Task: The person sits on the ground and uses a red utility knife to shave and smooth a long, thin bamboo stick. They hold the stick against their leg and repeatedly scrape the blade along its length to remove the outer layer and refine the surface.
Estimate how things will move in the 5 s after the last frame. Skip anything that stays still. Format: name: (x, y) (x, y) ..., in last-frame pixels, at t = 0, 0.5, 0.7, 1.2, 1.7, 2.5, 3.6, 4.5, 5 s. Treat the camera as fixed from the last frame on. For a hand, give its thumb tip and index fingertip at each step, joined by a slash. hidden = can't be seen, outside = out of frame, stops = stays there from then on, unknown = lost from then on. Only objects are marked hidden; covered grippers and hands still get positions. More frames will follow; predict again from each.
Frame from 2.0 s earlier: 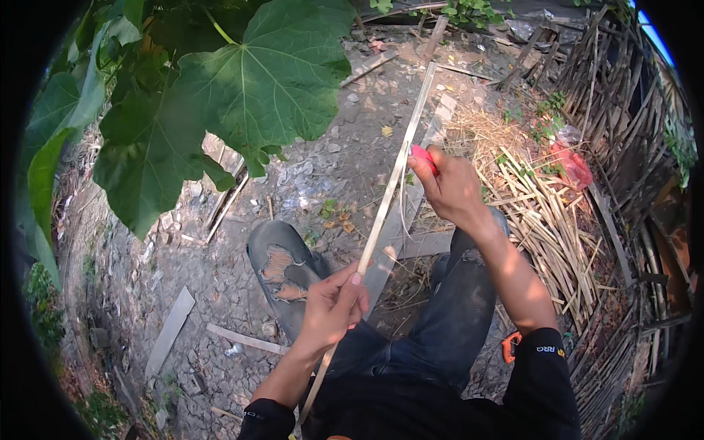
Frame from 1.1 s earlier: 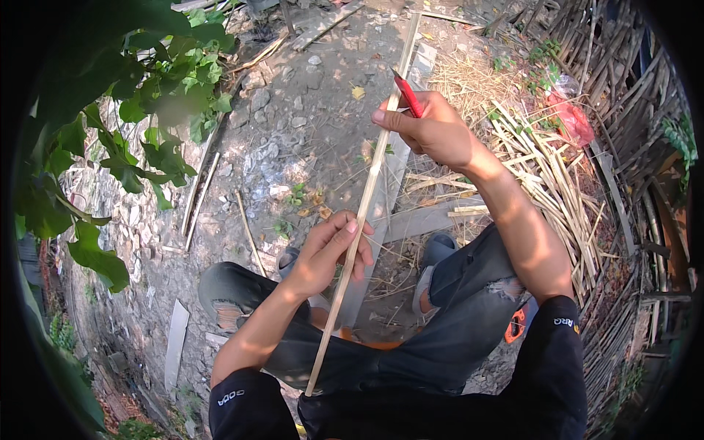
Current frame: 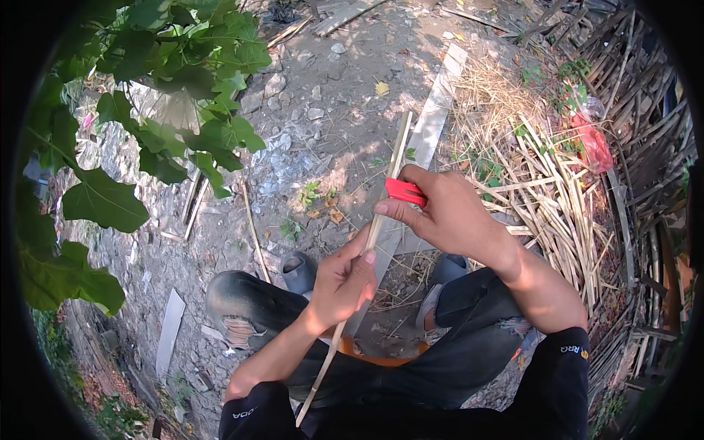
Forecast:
long thin bamboo stick: (373, 236) (355, 236) (358, 231) (366, 265) (369, 244) (361, 269) (365, 252) (386, 252) (430, 248)
red utility knife: (406, 192) (403, 174) (410, 164) (521, 140) (409, 210) (487, 180) (391, 246) (469, 171) (548, 128)
left hand: (371, 256)/(377, 225) (360, 245)/(359, 213) (362, 243)/(365, 211) (363, 289)/(371, 260) (372, 260)/(374, 228) (360, 291)/(364, 261) (361, 274)/(366, 237) (371, 282)/(383, 244) (374, 316)/(391, 282)
right hand: (386, 202)/(413, 198) (385, 202)/(415, 189) (396, 175)/(427, 164) (512, 143)/(517, 165) (403, 214)/(432, 212) (459, 174)/(464, 186) (382, 253)/(412, 242) (425, 181)/(437, 193) (524, 114)/(519, 128)

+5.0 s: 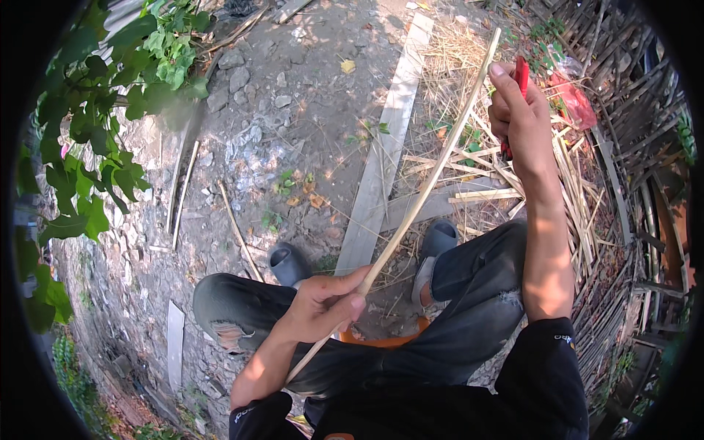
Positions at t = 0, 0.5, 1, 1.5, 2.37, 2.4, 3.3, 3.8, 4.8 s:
long thin bamboo stick: (407, 222) (387, 207) (390, 211) (403, 213) (366, 198) (369, 200) (367, 194) (376, 193) (366, 203)
red utility knife: (520, 81) (467, 95) (454, 107) hidden hidden hidden (418, 157) (388, 205) (393, 263)
left hand: (358, 300)/(371, 263) (354, 287)/(354, 252) (354, 290)/(357, 258) (360, 295)/(363, 263) (342, 274)/(341, 240) (344, 276)/(344, 242) (339, 278)/(342, 243) (345, 274)/(348, 238) (347, 262)/(345, 234)
right hand: (492, 68)/(488, 85) (465, 96)/(469, 115) (454, 110)/(466, 133) (480, 105)/(478, 136) (428, 157)/(439, 182) (430, 152)/(442, 177) (413, 158)/(427, 183) (376, 214)/(387, 213) (387, 285)/(384, 277)

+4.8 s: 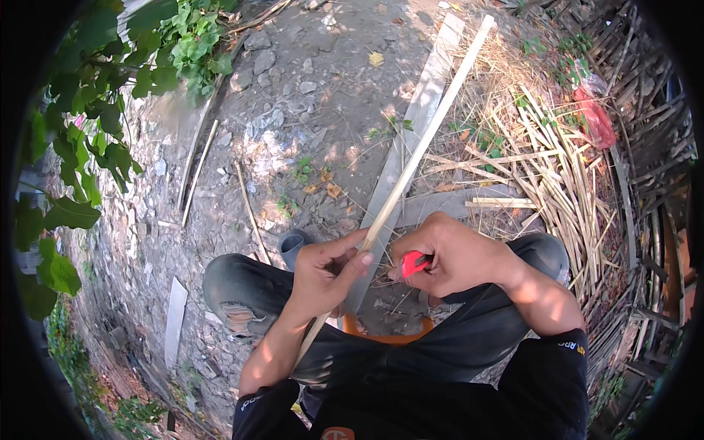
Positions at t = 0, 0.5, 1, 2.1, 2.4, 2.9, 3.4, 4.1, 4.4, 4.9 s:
long thin bamboo stick: (392, 200) (365, 190) (379, 206) (376, 212) (397, 232) (380, 228) (398, 232) (404, 236) (395, 237) (371, 231)
red utility knife: (415, 263) (411, 231) (389, 224) (385, 239) (524, 85) (447, 141) (550, 82) (590, 101) (416, 256) (396, 222)
left hand: (367, 258)/(368, 229) (348, 242)/(352, 216) (361, 254)/(372, 232) (368, 252)/(362, 243) (375, 274)/(370, 265) (368, 264)/(365, 252) (366, 284)/(362, 275) (367, 291)/(367, 283) (368, 278)/(368, 264) (361, 271)/(363, 249)
right hand: (407, 285)/(404, 277) (395, 245)/(415, 241) (388, 223)/(414, 219) (375, 251)/(401, 238) (501, 92)/(510, 124) (427, 156)/(450, 169) (539, 86)/(542, 121) (589, 107)/(583, 139) (406, 266)/(436, 255) (393, 227)/(418, 226)

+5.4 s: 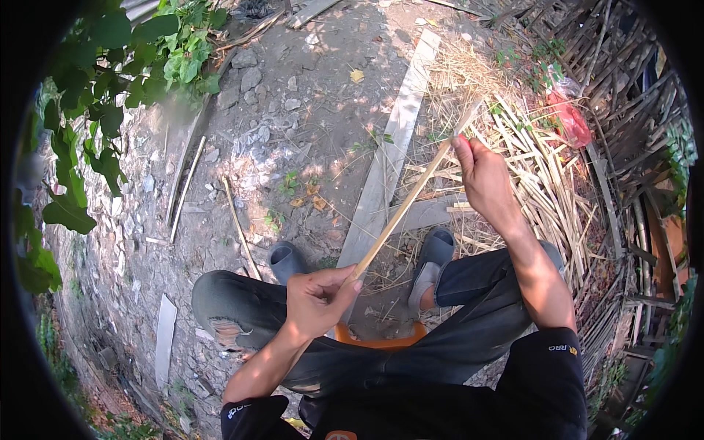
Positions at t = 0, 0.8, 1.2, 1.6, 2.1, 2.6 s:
long thin bamboo stick: (384, 235) (392, 231) (388, 229) (386, 231) (394, 228) (409, 326)
red utility knife: (458, 140) (432, 196) (414, 231) (497, 98) (556, 116) (552, 244)
left hand: (357, 283)/(360, 266) (356, 284)/(362, 266) (355, 278)/(367, 262) (359, 273)/(372, 256) (344, 288)/(363, 279) (356, 355)/(362, 336)
right hand: (452, 147)/(464, 168) (556, 90)/(553, 124) (415, 231)/(438, 221) (496, 98)/(506, 111) (542, 103)/(531, 118) (537, 230)/(529, 247)

